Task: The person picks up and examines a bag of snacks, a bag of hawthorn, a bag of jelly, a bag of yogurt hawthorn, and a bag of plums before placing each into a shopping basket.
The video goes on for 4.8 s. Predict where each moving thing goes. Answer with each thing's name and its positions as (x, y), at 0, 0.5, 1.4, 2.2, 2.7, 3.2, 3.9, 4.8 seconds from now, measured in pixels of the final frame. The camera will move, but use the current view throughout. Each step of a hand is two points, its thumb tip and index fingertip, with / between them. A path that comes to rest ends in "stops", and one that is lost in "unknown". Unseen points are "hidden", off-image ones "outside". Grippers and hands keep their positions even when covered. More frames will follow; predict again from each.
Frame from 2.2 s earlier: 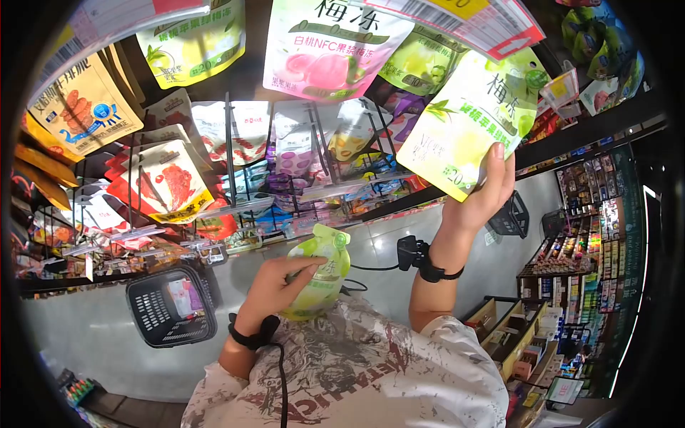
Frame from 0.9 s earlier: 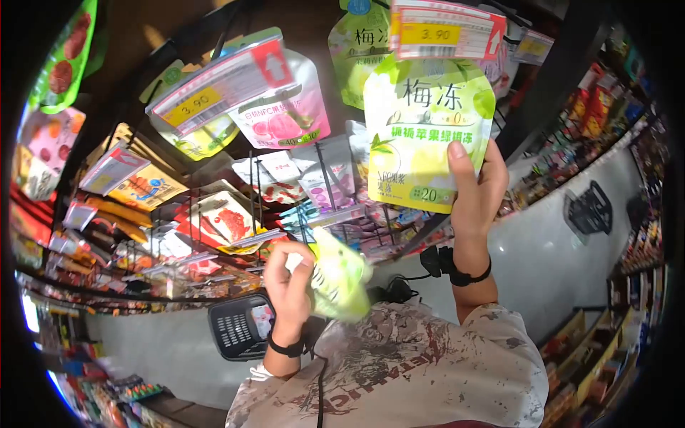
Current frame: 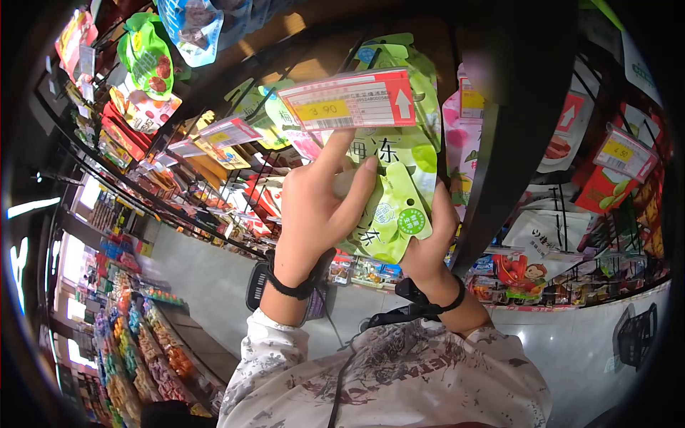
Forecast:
green plum jelly pouch: (394, 155) (400, 150) (393, 152) (389, 149) (398, 147) (394, 141) (394, 134) (414, 177)
green plum jelly pouch: (385, 216) (382, 205) (386, 214) (391, 219) (391, 213) (392, 213) (381, 193) (374, 173)
left hand: (367, 164)/(350, 121) (357, 157)/(340, 128) (373, 157)/(345, 118) (374, 170)/(342, 118) (375, 162)/(353, 122) (376, 154)/(353, 121) (351, 129)/(333, 107) (345, 111)/(337, 93)
right hand: (381, 208)/(406, 169) (389, 201)/(411, 168) (380, 201)/(402, 160) (387, 199)/(397, 169) (384, 197)/(405, 161) (380, 194)/(398, 162) (393, 198)/(415, 170) (393, 183)/(411, 155)

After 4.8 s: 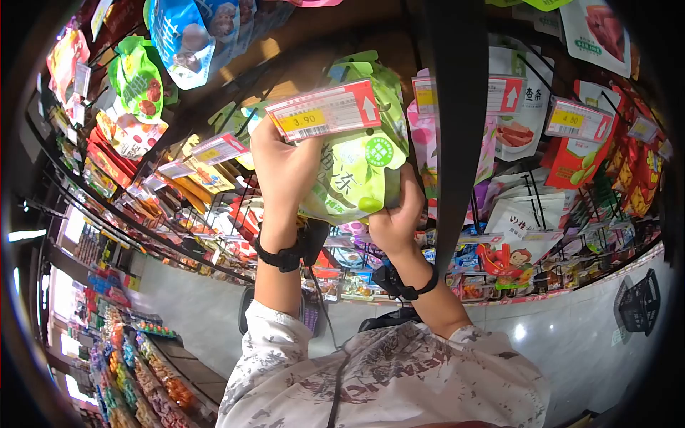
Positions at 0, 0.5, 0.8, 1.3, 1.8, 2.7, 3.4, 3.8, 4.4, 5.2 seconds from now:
green plum jelly pouch: (387, 177) (378, 141) (358, 138) (372, 142) (397, 135) (396, 184) (385, 126) (373, 130) hidden hidden
green plum jelly pouch: (351, 174) (340, 188) (327, 211) (357, 194) (369, 174) (370, 172) (373, 172) (358, 176) (357, 170) (359, 161)
left hand: (321, 123)/(313, 108) (308, 137)/(298, 129) (294, 167)/(297, 161) (320, 141)/(300, 95) (335, 125)/(317, 110) (325, 123)/(323, 98) (329, 118)/(313, 89) (303, 120)/(312, 126) (314, 126)/(309, 122) (324, 121)/(318, 100)
right hand: (369, 184)/(382, 157) (370, 153)/(384, 144) (369, 151)/(384, 144) (369, 188)/(387, 161) (368, 185)/(391, 152) (358, 181)/(387, 148) (387, 154)/(389, 139) (368, 168)/(382, 143) (353, 130)/(360, 116) (348, 120)/(357, 104)

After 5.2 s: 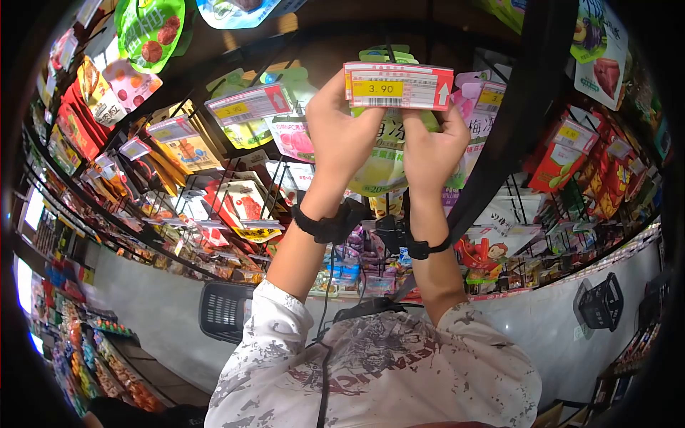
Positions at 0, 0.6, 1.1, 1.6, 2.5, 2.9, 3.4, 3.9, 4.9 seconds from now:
purple and white yogurt hawthorn bag: hidden hidden hidden hidden (257, 319) (257, 319) (257, 319) (257, 319) (239, 321)
left hand: (382, 97)/(379, 76) (380, 98)/(379, 78) (373, 89)/(374, 72) (374, 89)/(373, 73) outside unknown
right hand: (402, 101)/(413, 88) (404, 104)/(413, 89) (402, 101)/(413, 84) (393, 106)/(423, 83) (273, 283)/(270, 278) (191, 339)/(188, 335) (174, 306)/(174, 304) (197, 297)/(201, 298) (239, 310)/(240, 311)

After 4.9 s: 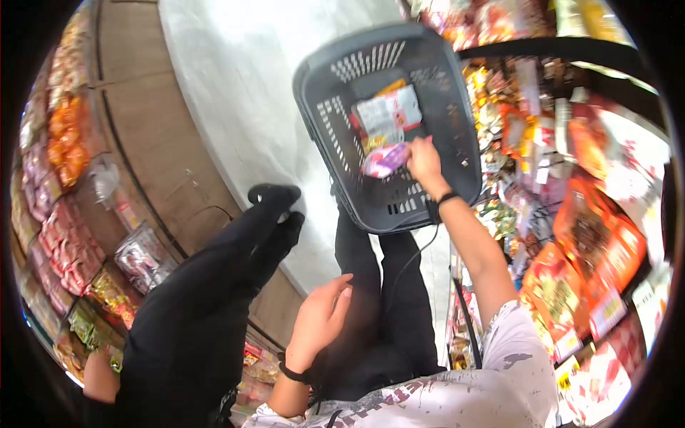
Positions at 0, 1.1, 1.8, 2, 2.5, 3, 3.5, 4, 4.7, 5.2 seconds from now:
purple and white yogurt hawthorn bag: (385, 160) outside outside outside outside outside outside outside outside outside
left hand: (347, 292)/(347, 279) outside outside outside outside outside outside outside outside outside
right hand: (412, 155)/(409, 155) outside outside outside outside outside outside outside outside outside

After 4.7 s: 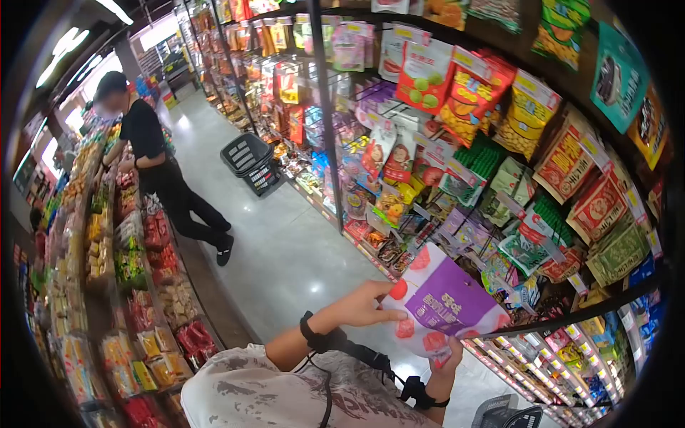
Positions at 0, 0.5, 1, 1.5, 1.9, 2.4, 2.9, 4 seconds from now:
purple and white yogurt hawthorn bag: (442, 305) (288, 218) (286, 165) (275, 122) (272, 120) (232, 136) (239, 144) (290, 178)
left hand: (404, 318)/(406, 298) (240, 238)/(244, 225) (208, 201)/(209, 198) (213, 154)/(213, 155) (214, 133)/(215, 133) (210, 134)/(217, 132) (219, 139)/(226, 131) (278, 184)/(299, 172)
right hand: (450, 337)/(445, 319) (289, 244)/(309, 223) (277, 180)/(288, 169) (268, 126)/(274, 121) (258, 124)/(267, 120) (223, 138)/(230, 134) (229, 152)/(238, 148) (257, 183)/(289, 166)

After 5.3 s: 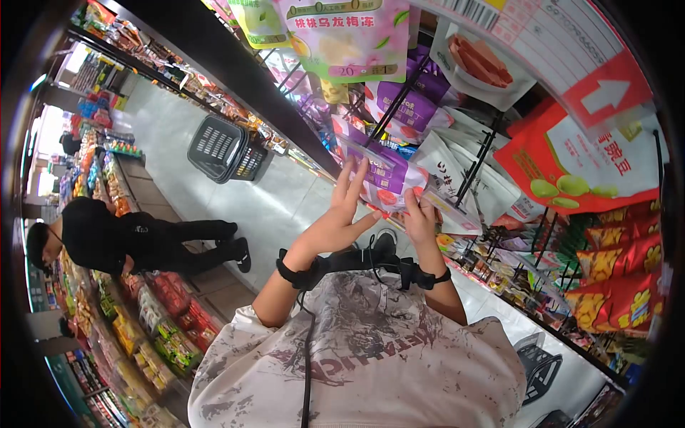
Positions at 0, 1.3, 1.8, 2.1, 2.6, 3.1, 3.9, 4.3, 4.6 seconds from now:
purple and white yogurt hawthorn bag: (383, 177) (394, 95) (394, 95) (394, 95) (394, 95) hidden hidden hidden hidden
white and pink dotted snack bag: (234, 155) (234, 155) (234, 155) (234, 155) (234, 155) (234, 155) (231, 153) (184, 137) (130, 121)
left hand: (377, 216)/(365, 161) (251, 232)/(258, 212) (168, 244)/(161, 233) (142, 222)/(143, 221) (129, 178)/(133, 177) (135, 174)/(139, 174) (195, 190)/(199, 190) (152, 163)/(157, 163) (126, 140)/(135, 134)
right hand: (408, 190)/(400, 183) (396, 160)/(393, 156) (232, 169)/(233, 174) (181, 142)/(183, 132) (157, 114)/(157, 112) (165, 141)/(168, 142) (231, 165)/(237, 163) (189, 143)/(194, 142) (140, 134)/(139, 131)

